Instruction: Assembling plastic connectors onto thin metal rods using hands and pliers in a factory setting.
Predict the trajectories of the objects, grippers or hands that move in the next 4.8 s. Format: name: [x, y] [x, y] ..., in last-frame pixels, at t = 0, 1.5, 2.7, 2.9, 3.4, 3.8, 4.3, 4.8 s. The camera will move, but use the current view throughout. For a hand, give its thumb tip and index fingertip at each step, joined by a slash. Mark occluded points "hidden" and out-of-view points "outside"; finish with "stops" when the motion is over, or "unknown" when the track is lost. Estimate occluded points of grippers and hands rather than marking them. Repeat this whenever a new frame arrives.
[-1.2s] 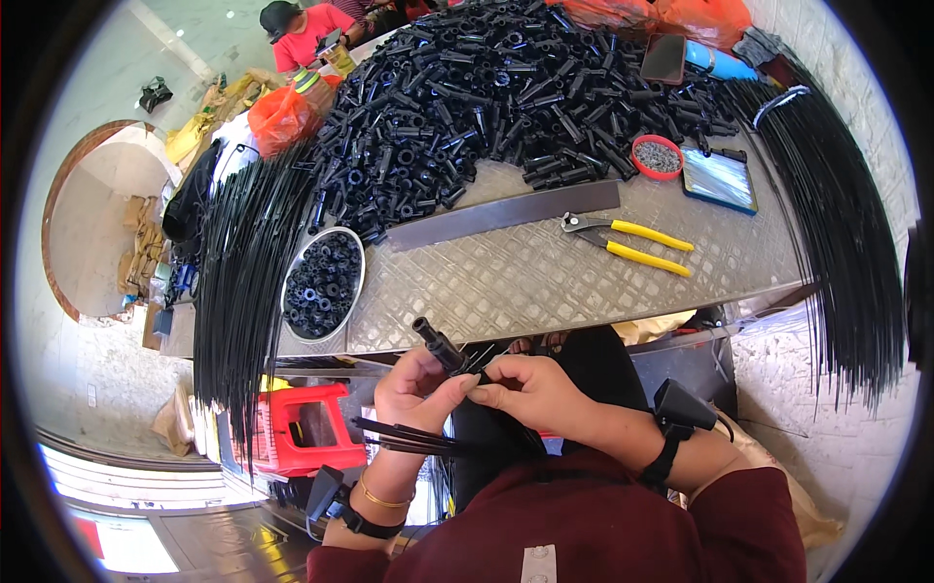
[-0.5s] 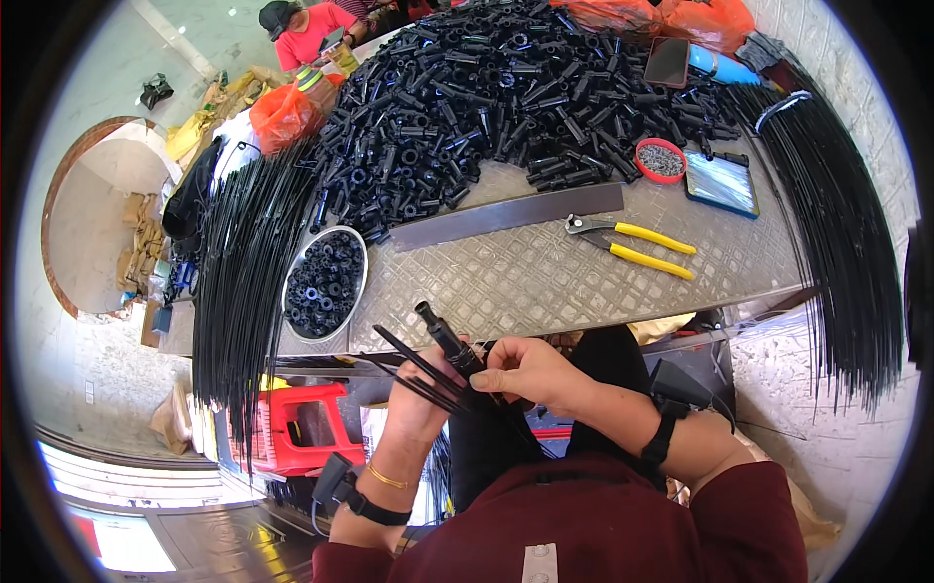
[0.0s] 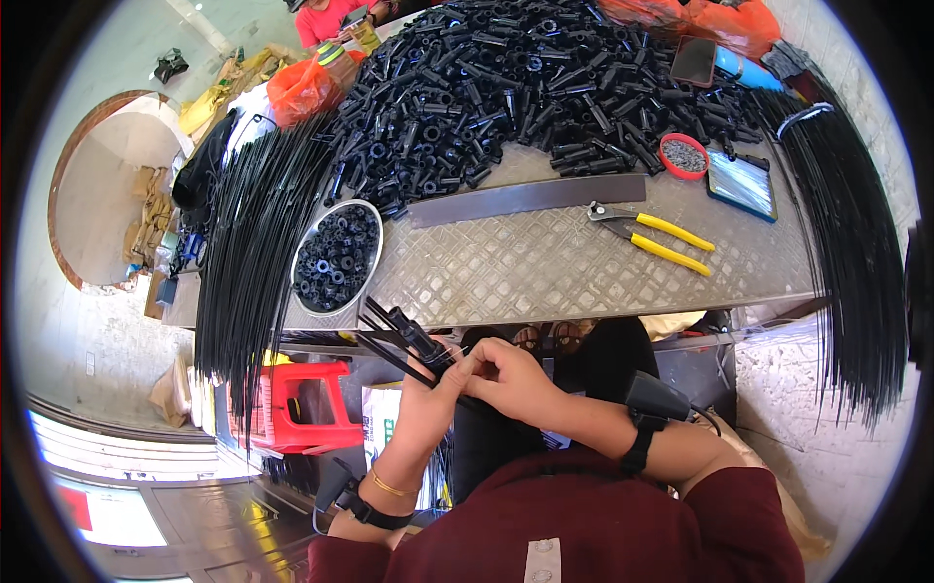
black rod bundle with plastic connector: [435, 361] [435, 364] [456, 356] [469, 348] [498, 345] [472, 355] [486, 376] [490, 376]
yellow-handled pliers: [638, 230] [638, 230] [638, 230] [638, 230] [638, 230] [642, 229] [588, 349] [588, 349]
left hand: [470, 362]/[453, 348] [480, 380]/[460, 362] [503, 363]/[482, 354] [510, 361]/[498, 352] [533, 369]/[521, 358] [527, 391]/[499, 361] [539, 415]/[504, 384] [545, 414]/[511, 386]
right hand: [460, 380]/[473, 372] [469, 384]/[463, 343] [486, 376]/[488, 360] [507, 361]/[496, 340] [602, 308]/[607, 283] [643, 256]/[656, 236] [624, 344]/[604, 324] [619, 345]/[601, 326]

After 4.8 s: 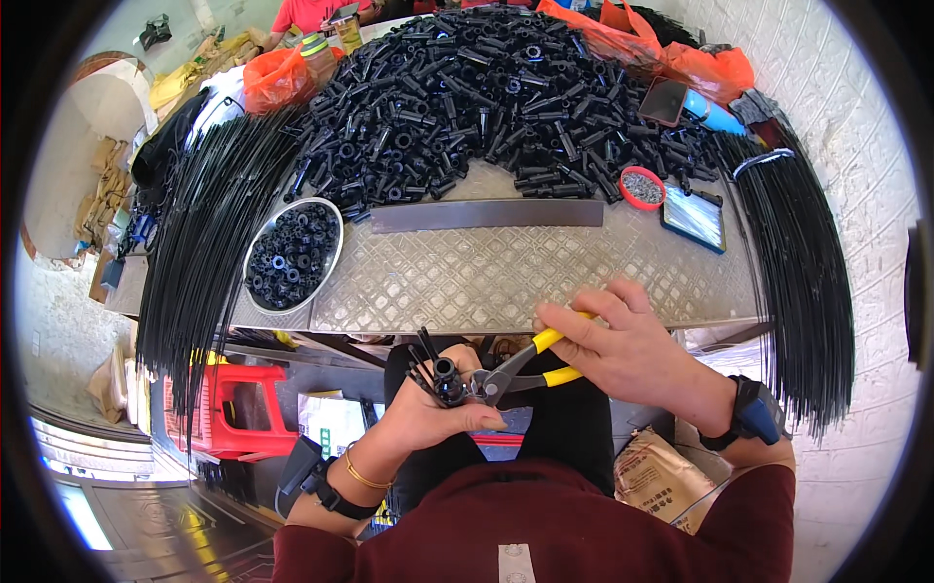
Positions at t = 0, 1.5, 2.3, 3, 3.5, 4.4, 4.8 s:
black rod bundle with plastic connector: [450, 383] [456, 391] [452, 390] [453, 394] [452, 393] [411, 341] [404, 339]
yellow-handled pliers: [546, 360] [550, 426] [537, 426] [538, 428] [537, 427] [538, 332] [503, 342]
left hand: [504, 422]/[470, 394] [497, 434]/[486, 384] [497, 444]/[495, 394] [497, 447]/[497, 402] [495, 448]/[498, 401] [391, 368]/[461, 312] [380, 360]/[455, 334]
right hand: [575, 358]/[558, 339] [571, 449]/[546, 426] [560, 437]/[562, 453] [558, 438]/[560, 453] [558, 437]/[557, 455] [571, 352]/[559, 327] [550, 341]/[530, 321]

